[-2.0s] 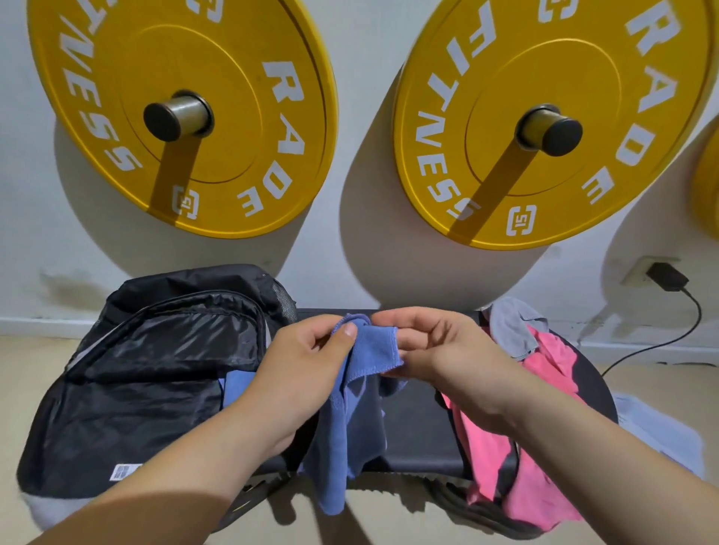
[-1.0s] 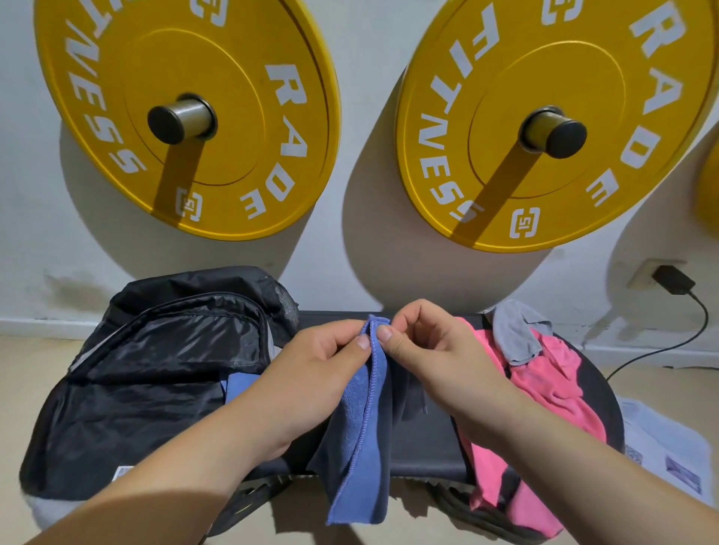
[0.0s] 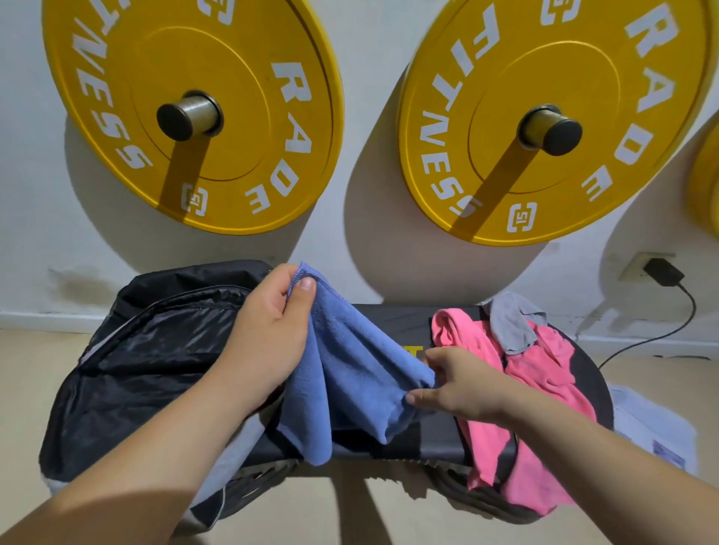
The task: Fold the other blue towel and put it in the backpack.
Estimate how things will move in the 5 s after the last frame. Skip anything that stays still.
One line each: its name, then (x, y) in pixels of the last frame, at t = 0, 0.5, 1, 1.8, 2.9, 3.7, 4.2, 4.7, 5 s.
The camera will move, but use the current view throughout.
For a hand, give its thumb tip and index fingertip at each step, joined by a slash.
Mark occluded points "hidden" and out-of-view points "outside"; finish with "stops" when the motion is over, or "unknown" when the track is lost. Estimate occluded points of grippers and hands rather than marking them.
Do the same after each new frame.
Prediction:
blue towel: (346, 369) (351, 370) (358, 370) (389, 355) (397, 383) (384, 373) (364, 321) (375, 418) (374, 408)
left hand: (308, 277)/(323, 294) (271, 282)/(289, 292) (267, 282)/(283, 298) (288, 295)/(302, 312) (316, 317)/(286, 347) (279, 283)/(293, 291) (278, 335)/(291, 339) (280, 421)/(288, 428) (282, 379)/(282, 391)
right hand: (409, 401)/(430, 387) (456, 342)/(458, 337) (477, 372)/(491, 372) (501, 286)/(490, 305) (512, 309)/(505, 326) (492, 278)/(483, 291) (467, 314)/(468, 326) (468, 413)/(475, 424) (450, 368)/(460, 381)

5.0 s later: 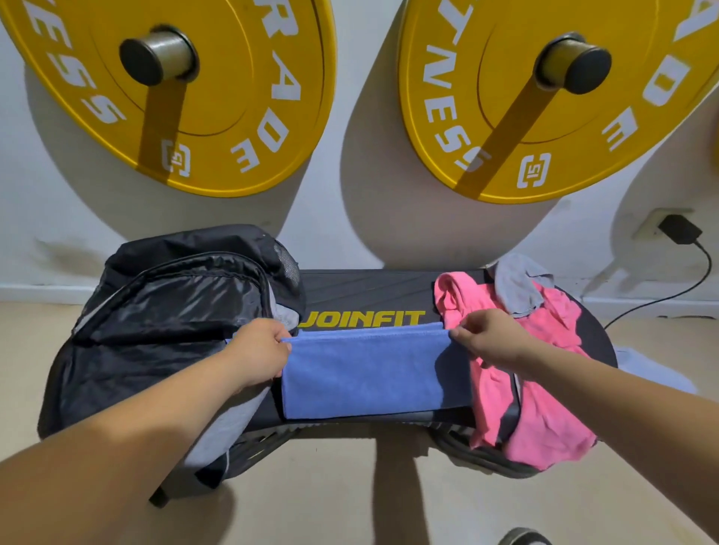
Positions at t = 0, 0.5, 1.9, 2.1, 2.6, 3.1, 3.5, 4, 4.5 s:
blue towel: (375, 372) (375, 366) (392, 354) (388, 355) (375, 359) (366, 365) (372, 343) (378, 330) (378, 330)
left hand: (280, 345)/(280, 357) (309, 324)/(311, 319) (321, 305)/(335, 295) (345, 341)/(345, 333) (333, 356)/(337, 343) (324, 338)/(328, 328) (337, 331)/(342, 309) (357, 400)/(351, 389) (347, 386)/(348, 386)
right hand: (453, 331)/(463, 344) (440, 315)/(443, 319) (436, 353)/(448, 364) (429, 357)/(445, 370) (412, 379)/(430, 389) (364, 306)/(379, 313) (389, 285)/(397, 289) (369, 373)/(384, 373) (372, 400)/(390, 384)

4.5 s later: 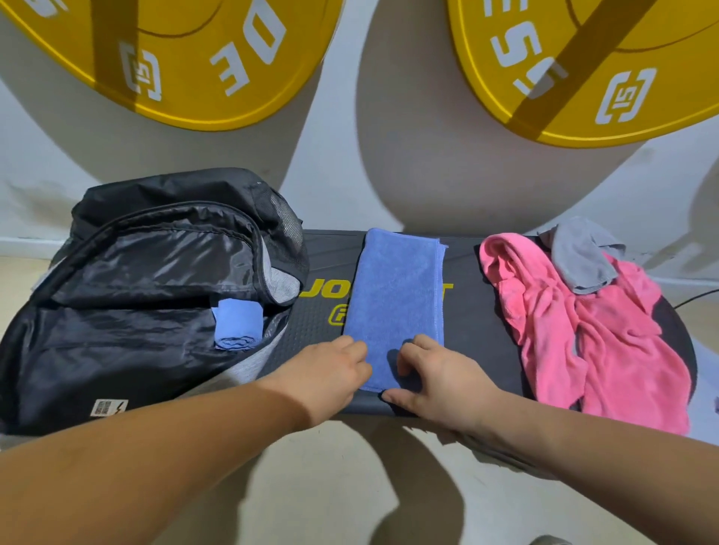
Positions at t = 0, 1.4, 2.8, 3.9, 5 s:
blue towel: (395, 306) (394, 317) (387, 317) (386, 308) (379, 319)
left hand: (354, 373)/(354, 372) (347, 402)/(347, 399) (357, 401)/(349, 393) (338, 363)/(353, 360) (346, 364)/(354, 359)
right hand: (384, 392)/(407, 373) (420, 366)/(427, 368) (433, 380)/(416, 366) (418, 347)/(418, 341) (402, 334)/(404, 328)

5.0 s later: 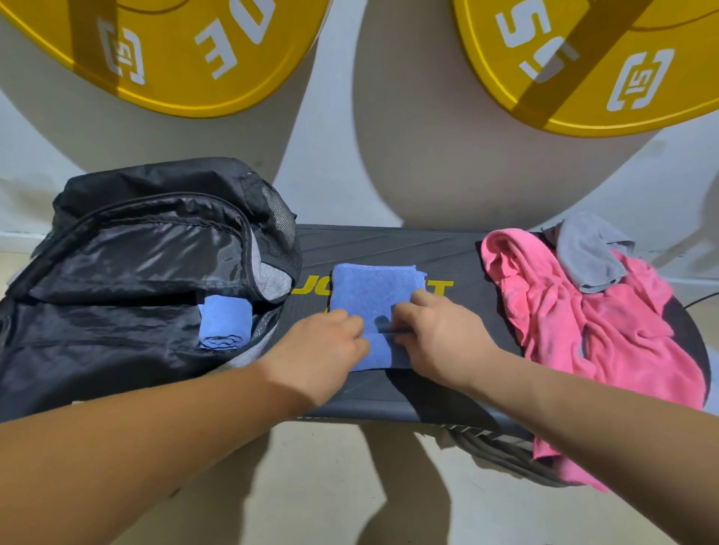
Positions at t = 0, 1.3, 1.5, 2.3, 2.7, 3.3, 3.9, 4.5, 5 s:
blue towel: (375, 317) (377, 320) (376, 329) (378, 323) (364, 348) (364, 357) (356, 324) (67, 364) (155, 339)
left hand: (340, 364)/(348, 360) (353, 344)/(357, 323) (346, 334)/(354, 330) (365, 326)/(359, 311) (349, 353)/(347, 334) (359, 380)/(345, 348) (355, 337)/(362, 305) (64, 369)/(54, 361) (144, 340)/(143, 344)
right hand: (399, 333)/(401, 327) (395, 316)/(419, 331) (391, 334)/(427, 342) (387, 318)/(380, 304) (374, 356)/(365, 325) (374, 379)/(372, 341) (374, 347)/(373, 298) (213, 304)/(218, 285) (209, 256)/(224, 260)

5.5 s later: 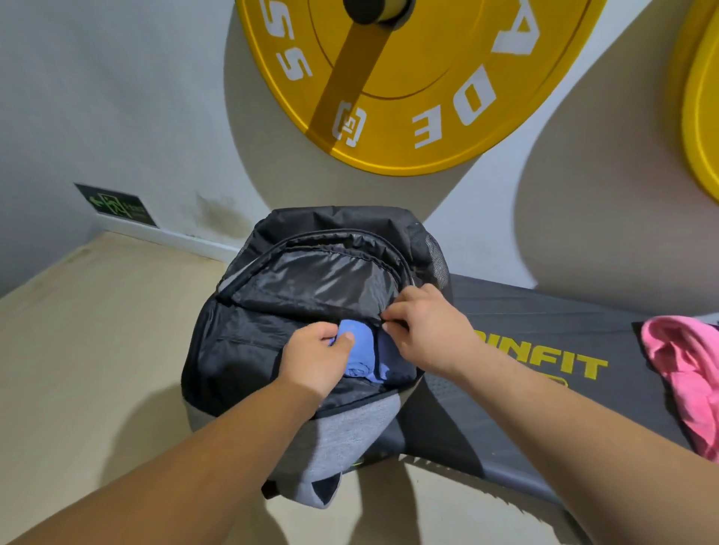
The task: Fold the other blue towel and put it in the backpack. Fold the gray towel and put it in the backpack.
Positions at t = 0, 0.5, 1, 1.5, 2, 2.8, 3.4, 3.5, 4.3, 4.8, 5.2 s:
blue towel: (355, 351) (362, 350) (371, 350) stops
gray towel: outside outside outside outside outside (636, 452) (612, 454) (610, 468) (685, 508) (617, 497) (646, 453)
pink towel: (688, 371) (688, 371) (688, 371) (688, 371) (688, 371) outside outside outside outside stops
left hand: (348, 332)/(347, 332) (470, 335)/(479, 347) outside (706, 433)/(711, 427) outside (653, 279)/(644, 287) (681, 347)/(683, 362) (675, 347)/(686, 363) outside/(640, 492) outside (598, 429)/(548, 414)
right hand: (387, 320)/(383, 316) (499, 340)/(490, 331) outside outside outside (710, 437)/outside (712, 408)/outside (689, 404)/(680, 372) outside outside/(686, 385) outside

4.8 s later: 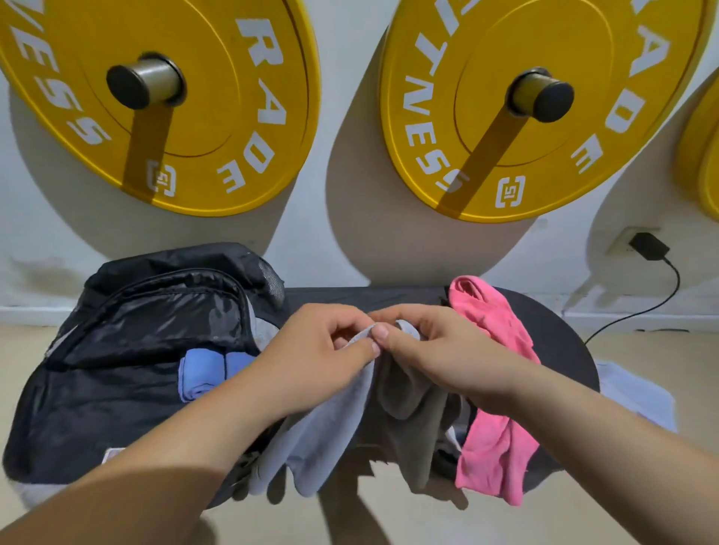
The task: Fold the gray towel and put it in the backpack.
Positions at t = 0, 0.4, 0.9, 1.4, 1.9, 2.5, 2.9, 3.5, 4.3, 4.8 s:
gray towel: (359, 410) (394, 379) (375, 374) (377, 383) (378, 393) (379, 397) (377, 390) (353, 401) (376, 353) (385, 343)
left hand: (376, 341)/(379, 346) (342, 372)/(315, 373) (373, 327)/(382, 330) (371, 299)/(371, 290) (376, 314)/(374, 307) (379, 316)/(389, 312) (365, 306)/(377, 304) (334, 269)/(347, 269) (268, 266)/(280, 264) (257, 260)/(269, 254)
right hand: (373, 330)/(364, 330) (482, 270)/(475, 290) (407, 319)/(401, 323) (380, 301)/(375, 326) (389, 307)/(383, 318) (394, 320)/(373, 321) (408, 333)/(388, 307) (395, 406)/(392, 392) (467, 314)/(478, 312) (506, 278)/(509, 273)

